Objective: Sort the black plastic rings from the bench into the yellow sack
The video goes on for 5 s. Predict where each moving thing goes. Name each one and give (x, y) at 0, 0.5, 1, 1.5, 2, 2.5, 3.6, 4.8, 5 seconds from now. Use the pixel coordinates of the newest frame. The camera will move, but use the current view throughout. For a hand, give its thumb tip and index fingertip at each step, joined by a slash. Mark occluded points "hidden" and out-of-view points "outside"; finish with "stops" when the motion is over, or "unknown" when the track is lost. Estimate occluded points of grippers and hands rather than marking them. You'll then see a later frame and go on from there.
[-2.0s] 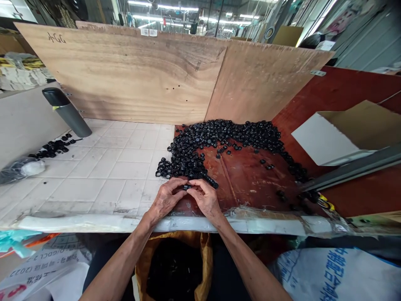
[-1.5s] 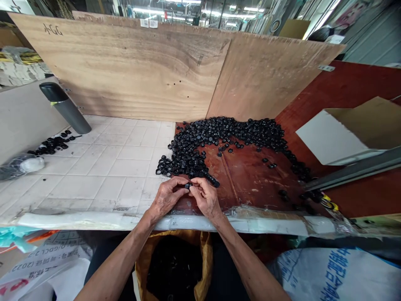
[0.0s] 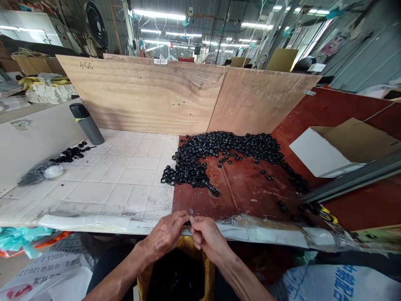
stack of black plastic rings: hidden hidden (203, 199) (192, 204) (191, 200) (191, 197) (189, 201) (190, 200) (189, 209)
left hand: (183, 228)/(194, 223) (183, 191)/(172, 171) (186, 204)/(185, 195) (186, 202)/(190, 199) (189, 205)/(191, 199) (186, 202)/(188, 195) (189, 203)/(191, 199) (189, 204)/(191, 201) (190, 213)/(190, 208)
right hand: (188, 218)/(193, 231) (193, 190)/(191, 178) (199, 198)/(198, 195) (193, 206)/(189, 202) (196, 203)/(192, 197) (196, 201)/(193, 193) (195, 202)/(191, 200) (194, 202)/(195, 211) (193, 210)/(191, 208)

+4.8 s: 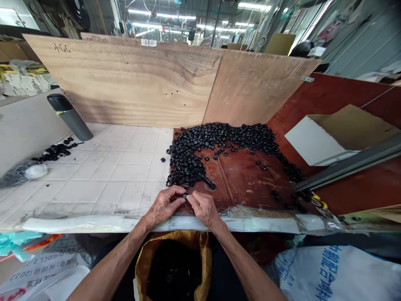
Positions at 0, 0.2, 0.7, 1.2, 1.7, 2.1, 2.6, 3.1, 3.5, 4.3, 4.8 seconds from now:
stack of black plastic rings: (185, 196) (184, 205) (176, 230) (179, 246) hidden hidden hidden hidden hidden hidden hidden
left hand: (184, 200)/(186, 196) (185, 209)/(185, 203) (176, 232)/(179, 223) (171, 249)/(182, 241) (182, 197)/(182, 193) (180, 189)/(184, 189) (181, 197)/(183, 191) (182, 197)/(182, 191) (184, 197)/(184, 191) stops
right hand: (190, 197)/(190, 206) (188, 206)/(186, 204) (183, 223)/(181, 231) (180, 237)/(183, 247) (197, 200)/(193, 196) (193, 191)/(190, 186) (193, 192)/(188, 188) (188, 196)/(185, 192) stops

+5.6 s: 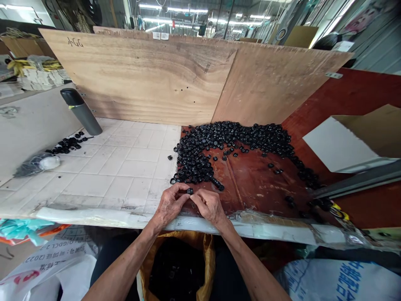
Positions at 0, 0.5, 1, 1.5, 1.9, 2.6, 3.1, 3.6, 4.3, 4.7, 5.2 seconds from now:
stack of black plastic rings: (189, 191) (189, 208) hidden hidden hidden hidden hidden hidden hidden hidden hidden
left hand: (189, 195)/(190, 191) (186, 213)/(191, 210) (178, 181)/(180, 176) (174, 195)/(179, 190) (181, 195)/(186, 193) (187, 198)/(189, 193) stops
right hand: (193, 195)/(194, 202) (192, 210)/(192, 211) (195, 186)/(193, 178) (196, 194)/(194, 185) (194, 196)/(194, 196) (197, 195)/(196, 193) (194, 196)/(194, 191) (193, 196)/(190, 193) (193, 194)/(190, 194) (193, 196)/(190, 193) (193, 194)/(189, 188)

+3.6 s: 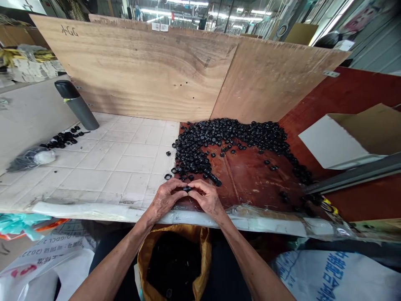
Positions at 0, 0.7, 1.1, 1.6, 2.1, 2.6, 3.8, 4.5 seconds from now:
stack of black plastic rings: (187, 189) (187, 189) (186, 189) (186, 190) (184, 188) (183, 212) hidden hidden
left hand: (186, 192)/(188, 188) (185, 192)/(188, 188) (185, 192)/(185, 188) (185, 193)/(187, 189) (183, 191)/(184, 186) (181, 217)/(187, 214) (184, 187)/(186, 180) (187, 187)/(188, 183)
right hand: (191, 191)/(188, 188) (191, 189)/(188, 189) (191, 191)/(188, 188) (191, 189)/(187, 183) (187, 192)/(190, 197) (187, 211)/(187, 216) (191, 185)/(189, 180) (190, 184)/(189, 183)

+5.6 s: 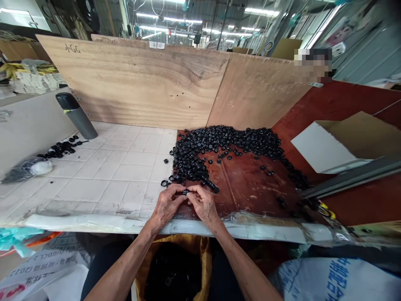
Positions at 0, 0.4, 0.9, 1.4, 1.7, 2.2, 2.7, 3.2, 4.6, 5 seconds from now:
stack of black plastic rings: (185, 192) (181, 229) hidden hidden hidden hidden hidden hidden hidden hidden
left hand: (186, 196)/(186, 192) (181, 227)/(181, 224) (186, 188)/(186, 185) (187, 188)/(186, 181) (190, 191)/(190, 186) (189, 191)/(191, 186) (191, 192)/(192, 187) stops
right hand: (189, 194)/(187, 192) (193, 206)/(195, 212) (198, 189)/(197, 183) (197, 189)/(194, 184) (194, 189)/(192, 188) (194, 187)/(191, 188) (195, 187)/(194, 193) (195, 191)/(191, 188) (196, 189)/(191, 187) (198, 189)/(194, 189)

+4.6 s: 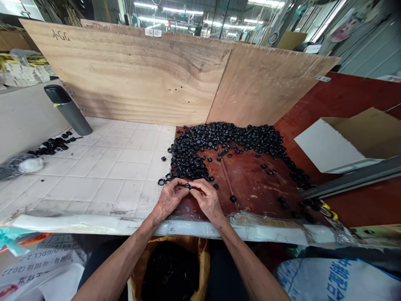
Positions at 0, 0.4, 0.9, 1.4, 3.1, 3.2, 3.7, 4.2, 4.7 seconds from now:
stack of black plastic rings: (188, 186) (190, 187) (191, 188) (189, 187) (173, 250) (172, 254) (175, 269) hidden hidden
stack of black plastic rings: hidden hidden hidden hidden hidden hidden hidden (215, 187) (187, 189)
left hand: (189, 190)/(188, 186) (191, 190)/(188, 186) (191, 191)/(192, 189) (191, 190)/(191, 187) (172, 257)/(175, 248) (169, 259)/(175, 250) (162, 278)/(182, 278) (158, 189)/(157, 181) (176, 194)/(179, 187)
right hand: (194, 189)/(188, 187) (196, 189)/(192, 188) (196, 186)/(193, 183) (194, 186)/(196, 198) (175, 253)/(176, 256) (174, 249)/(176, 257) (176, 259)/(177, 271) (213, 189)/(215, 182) (194, 189)/(192, 184)

